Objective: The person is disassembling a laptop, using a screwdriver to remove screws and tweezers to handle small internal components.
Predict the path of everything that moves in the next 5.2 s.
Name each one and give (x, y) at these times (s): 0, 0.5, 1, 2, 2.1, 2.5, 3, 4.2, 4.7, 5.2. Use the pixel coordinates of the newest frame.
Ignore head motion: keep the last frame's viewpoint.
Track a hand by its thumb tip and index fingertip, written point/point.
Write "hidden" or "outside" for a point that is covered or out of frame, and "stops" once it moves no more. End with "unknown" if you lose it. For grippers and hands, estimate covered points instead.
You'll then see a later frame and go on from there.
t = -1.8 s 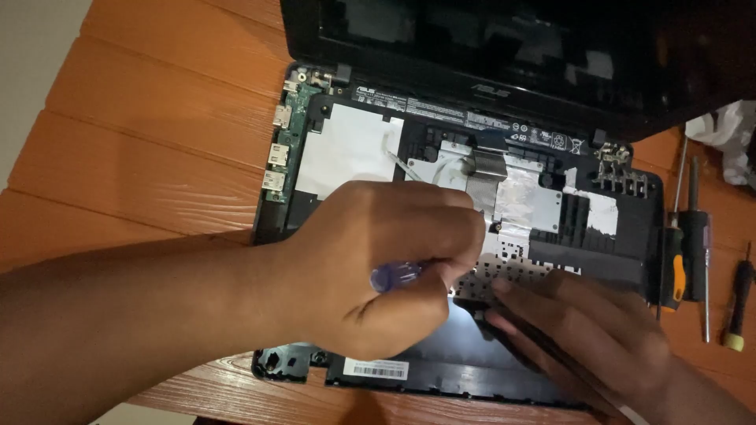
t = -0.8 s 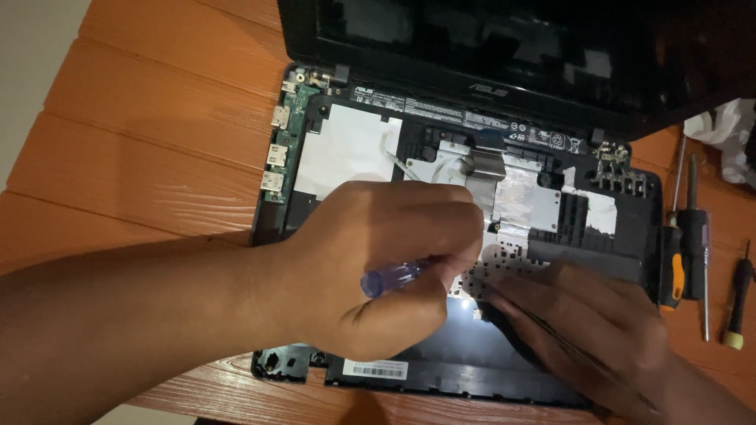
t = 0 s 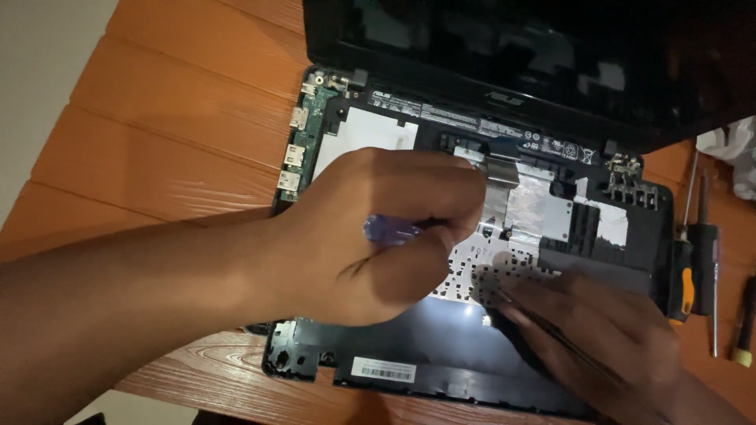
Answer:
screwdriver with translucent purple handle: (404, 231) (411, 248) (413, 259) (410, 255) (410, 256) (411, 259) (408, 262) (410, 265) (408, 277) (403, 285)
left hand: (424, 242)/(421, 253) (429, 250)/(430, 261) (443, 251)/(445, 261) (432, 258)/(420, 269) (431, 261)/(422, 270) (435, 265)/(427, 274) (433, 266)/(423, 276) (434, 269)/(417, 280) (432, 285)/(406, 290) (433, 289)/(412, 300)

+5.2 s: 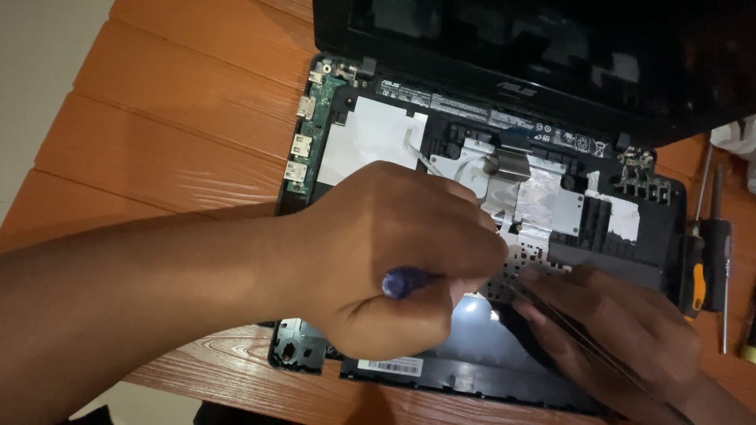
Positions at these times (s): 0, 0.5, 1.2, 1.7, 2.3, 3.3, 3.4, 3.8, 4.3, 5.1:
screwdriver with translucent purple handle: (413, 279) (413, 289) (407, 280) (431, 291) (450, 290) (418, 336) (418, 339) (417, 345) (431, 317) (432, 331)
metal tweezers: (586, 342) (583, 342) (583, 346) (569, 363) (570, 363) (571, 372) (573, 372) (573, 368) (607, 293) (642, 282)
left hand: (444, 282)/(422, 294) (450, 290)/(418, 297) (451, 281)/(428, 293) (489, 280)/(469, 290) (519, 355)/(475, 288) (479, 321)/(460, 315) (477, 323)/(457, 320) (447, 326)/(454, 320) (474, 280)/(486, 278) (466, 291)/(463, 307)
right hand: (519, 313)/(527, 282) (522, 313)/(527, 278) (526, 320)/(527, 298) (501, 317)/(507, 290) (510, 322)/(505, 290) (512, 326)/(504, 302) (514, 329)/(503, 302) (515, 325)/(515, 301) (544, 288)/(542, 267) (550, 271)/(542, 273)

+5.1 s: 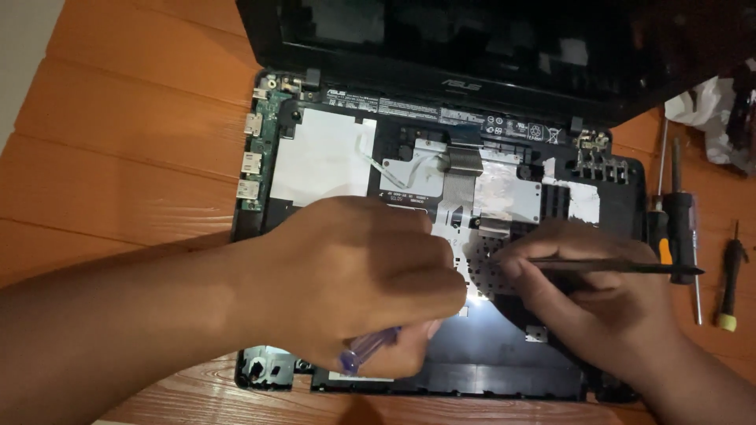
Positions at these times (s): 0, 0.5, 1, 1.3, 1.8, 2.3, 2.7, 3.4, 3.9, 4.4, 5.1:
screwdriver with translucent purple handle: (379, 338) (379, 332) (381, 340) (381, 338) (382, 334) (396, 315) (399, 305) (392, 313) (391, 315) (390, 317) (381, 292)
metal tweezers: (597, 266) (589, 286) (593, 276) (594, 277) (580, 286) (562, 283) (595, 283) (586, 327) (588, 322) (595, 320) (589, 320)
left hand: (412, 294)/(409, 311) (414, 286)/(401, 298) (407, 290)/(409, 305) (401, 290)/(414, 301) (410, 290)/(424, 299) (439, 286)/(429, 280) (455, 286)/(431, 268) (434, 281)/(390, 287) (432, 284)/(390, 287) (433, 290)/(394, 287) (410, 268)/(378, 284)
right hand: (510, 263)/(503, 266) (498, 284)/(493, 272) (503, 276)/(494, 266) (504, 278)/(497, 267) (497, 284)/(497, 276) (503, 288)/(498, 271) (508, 275)/(503, 271) (503, 282)/(512, 280) (515, 286)/(512, 291) (507, 270)/(518, 286) (509, 274)/(511, 281)

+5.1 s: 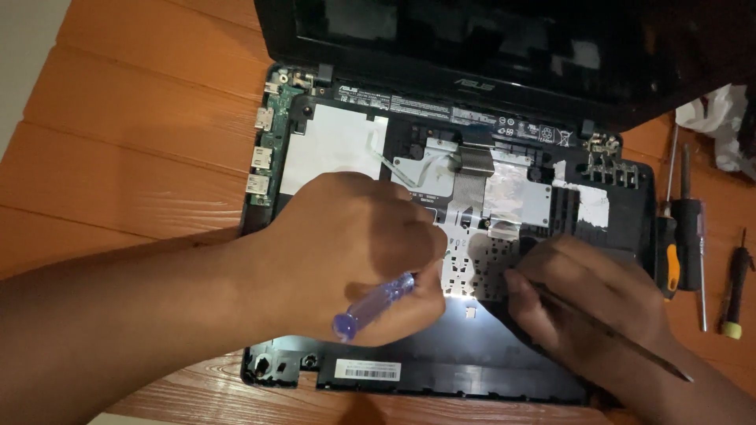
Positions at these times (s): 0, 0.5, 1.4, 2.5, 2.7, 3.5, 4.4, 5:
screwdriver with translucent purple handle: (391, 292) (392, 291) (394, 300) (396, 309) (393, 314) (391, 323) (387, 329) (387, 331)
metal tweezers: (599, 325) (609, 329) (582, 324) (570, 330) (567, 329) (568, 344) (596, 347) (595, 355)
left hand: (421, 268)/(389, 283) (418, 272)/(400, 279) (417, 270)/(410, 283) (423, 278)/(406, 290) (418, 285)/(400, 289) (417, 290)/(399, 292) (412, 297)/(392, 294) (411, 304)/(394, 304)
right hand: (519, 276)/(519, 283) (520, 274)/(520, 283) (500, 278)/(501, 270) (483, 293)/(492, 277) (481, 290)/(491, 275) (490, 302)/(493, 291) (503, 294)/(510, 298) (500, 307)/(510, 301)

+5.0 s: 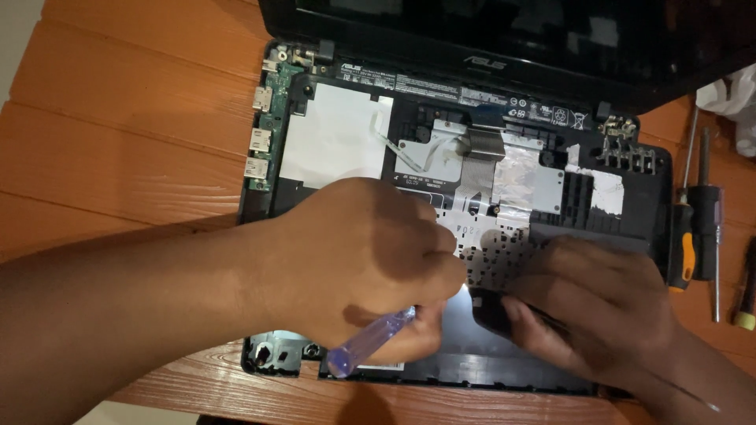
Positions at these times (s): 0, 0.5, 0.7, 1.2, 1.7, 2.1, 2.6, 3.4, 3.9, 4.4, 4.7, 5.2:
screwdriver with translucent purple handle: (390, 325) (393, 325) (393, 326) (387, 325) (388, 322) (389, 322) (391, 324) (389, 316) (388, 318) (380, 281) stops
metal tweezers: (608, 352) (596, 348) (589, 345) (594, 346) (643, 332) (603, 359) (605, 357) (609, 355) (637, 357) (663, 327) (662, 327) (669, 304)
left hand: (415, 297)/(398, 297) (423, 300)/(405, 298) (423, 299)/(406, 298) (409, 294)/(388, 293) (401, 295)/(377, 295) (403, 297)/(381, 295) (406, 302)/(386, 296) (414, 290)/(385, 290) (409, 295)/(390, 293) (398, 261)/(376, 263) (395, 259)/(385, 262) (394, 253)/(391, 267)
right hand: (508, 301)/(518, 294) (504, 301)/(513, 289) (501, 299)/(508, 288) (507, 304)/(511, 293) (534, 286)/(553, 322) (523, 298)/(545, 316) (524, 306)/(540, 312) (528, 304)/(540, 314) (534, 304)/(544, 315) (556, 283)/(562, 315) (555, 286)/(561, 313) (560, 261)/(558, 297)

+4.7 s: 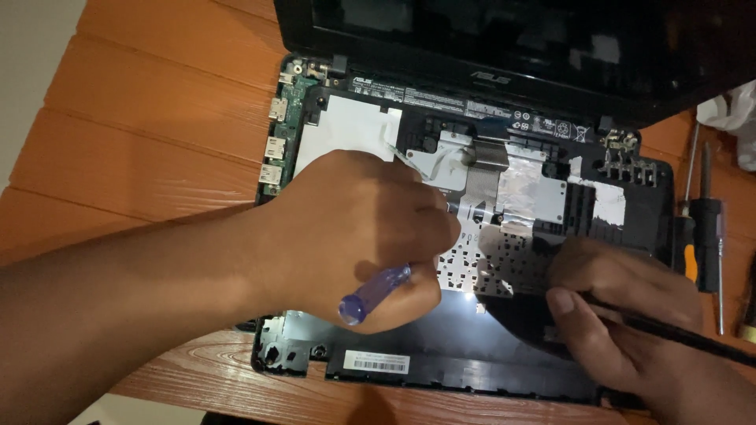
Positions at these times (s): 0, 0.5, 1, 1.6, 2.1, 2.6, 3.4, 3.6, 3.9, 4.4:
screwdriver with translucent purple handle: (391, 279) (388, 283) (393, 296) (393, 297) (394, 299) (387, 308) (393, 318) (394, 319) (395, 318) (391, 329)
metal tweezers: (659, 328) (666, 306) (638, 327) (645, 285) (622, 295) (629, 298) (597, 324) (595, 327) (597, 322) (587, 328)
left hand: (403, 258)/(393, 262) (401, 253)/(399, 267) (414, 261)/(412, 268) (418, 257)/(412, 269) (420, 264)/(411, 269) (420, 271)/(418, 273) (445, 280)/(426, 284) (439, 279)/(424, 293) (439, 279)/(420, 298) (425, 295)/(419, 309)
right hand: (557, 288)/(562, 315) (562, 265)/(560, 300) (540, 270)/(543, 299) (545, 255)/(538, 281) (524, 273)/(520, 272) (523, 280)/(522, 285) (502, 290)/(515, 286) (499, 296)/(506, 280) (507, 295)/(505, 291) (501, 302)/(504, 285)

